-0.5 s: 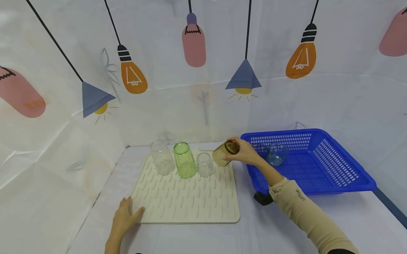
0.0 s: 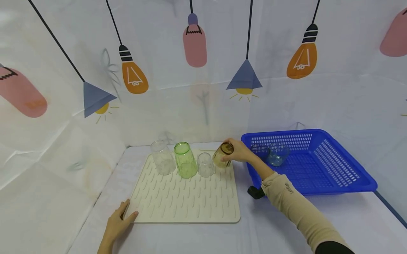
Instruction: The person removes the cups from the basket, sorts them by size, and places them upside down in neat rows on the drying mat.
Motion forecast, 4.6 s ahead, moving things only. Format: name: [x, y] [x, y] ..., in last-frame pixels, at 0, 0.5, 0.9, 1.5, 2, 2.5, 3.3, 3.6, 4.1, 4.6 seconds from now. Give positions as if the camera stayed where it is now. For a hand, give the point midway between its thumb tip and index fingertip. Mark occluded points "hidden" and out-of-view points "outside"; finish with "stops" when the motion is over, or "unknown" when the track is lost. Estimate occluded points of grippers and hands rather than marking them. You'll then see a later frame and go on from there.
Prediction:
amber glass cup: [223, 155] [223, 157] [223, 162] stops
right hand: [223, 152] [222, 155] [221, 159] [222, 160] [224, 160] [231, 155] [274, 149] [286, 146] [290, 153] [285, 153]

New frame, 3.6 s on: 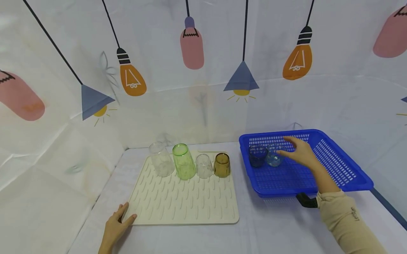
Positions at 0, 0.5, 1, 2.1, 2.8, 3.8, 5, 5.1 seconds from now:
short pale green glass cup: [275, 156] [275, 156] [276, 156] [275, 160] [277, 157] [271, 156] [278, 165] [279, 167]
left hand: [129, 212] [128, 210] [127, 209] [127, 208] [127, 208] [133, 197] [130, 206] [130, 206]
right hand: [283, 146] [287, 153] [283, 153] [278, 159] [281, 155] [276, 152] [281, 163] [281, 165]

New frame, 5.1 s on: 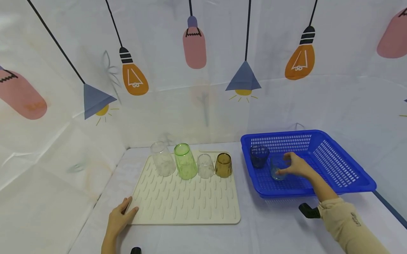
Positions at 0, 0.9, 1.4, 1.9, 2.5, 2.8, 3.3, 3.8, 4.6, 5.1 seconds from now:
small clear glass cup: [205, 166] [205, 166] [205, 166] [205, 166] [205, 166] [205, 166] [206, 169] [196, 180] [167, 193] [166, 192]
right hand: [283, 166] [238, 149] [214, 153] [204, 159] [202, 162] [201, 162] [203, 163] [192, 177] [161, 189] [161, 191]

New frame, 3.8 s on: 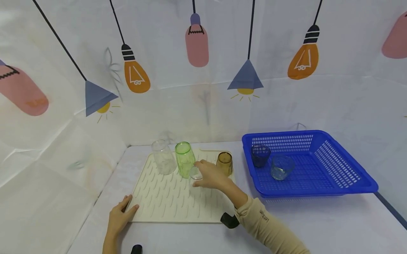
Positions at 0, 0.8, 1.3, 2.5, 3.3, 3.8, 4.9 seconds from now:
amber glass cup: [225, 164] [225, 164] [225, 164] [223, 164] [205, 175] [188, 189] [185, 193]
small clear glass cup: [197, 179] [167, 191] stops
right hand: [193, 176] [162, 188] [162, 189] [222, 157] [202, 172] [183, 188] [180, 192]

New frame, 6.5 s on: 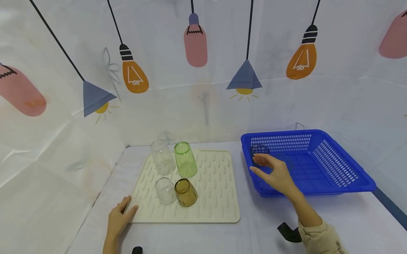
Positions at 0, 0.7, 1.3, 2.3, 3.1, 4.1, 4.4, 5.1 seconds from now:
short pale green glass cup: [281, 167] [281, 167] [281, 167] [279, 162] [254, 170] [223, 179] [223, 182] [221, 183]
left hand: [130, 204] [130, 204] [130, 204] [127, 201] [166, 186] [218, 176] [220, 177] [225, 182]
right hand: [254, 165] [286, 155] [284, 167] [284, 160] [256, 168] [225, 175] [225, 178] [219, 184]

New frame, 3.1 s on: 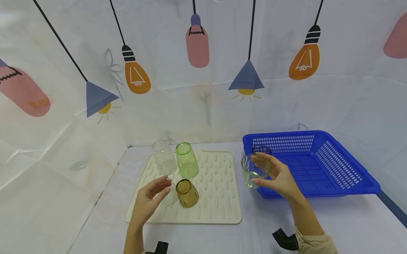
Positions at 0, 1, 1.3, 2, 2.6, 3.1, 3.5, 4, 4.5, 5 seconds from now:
short pale green glass cup: [256, 171] [225, 180] [224, 183] [222, 183] [219, 175] [224, 175] [226, 174] [225, 178] [219, 184] [213, 188]
left hand: [167, 186] [219, 177] [221, 178] [227, 183] [214, 175] [216, 175] [207, 178] [157, 187] [132, 205] [132, 207]
right hand: [257, 169] [226, 175] [226, 178] [221, 184] [235, 179] [230, 174] [232, 174] [228, 177] [220, 181] [212, 186]

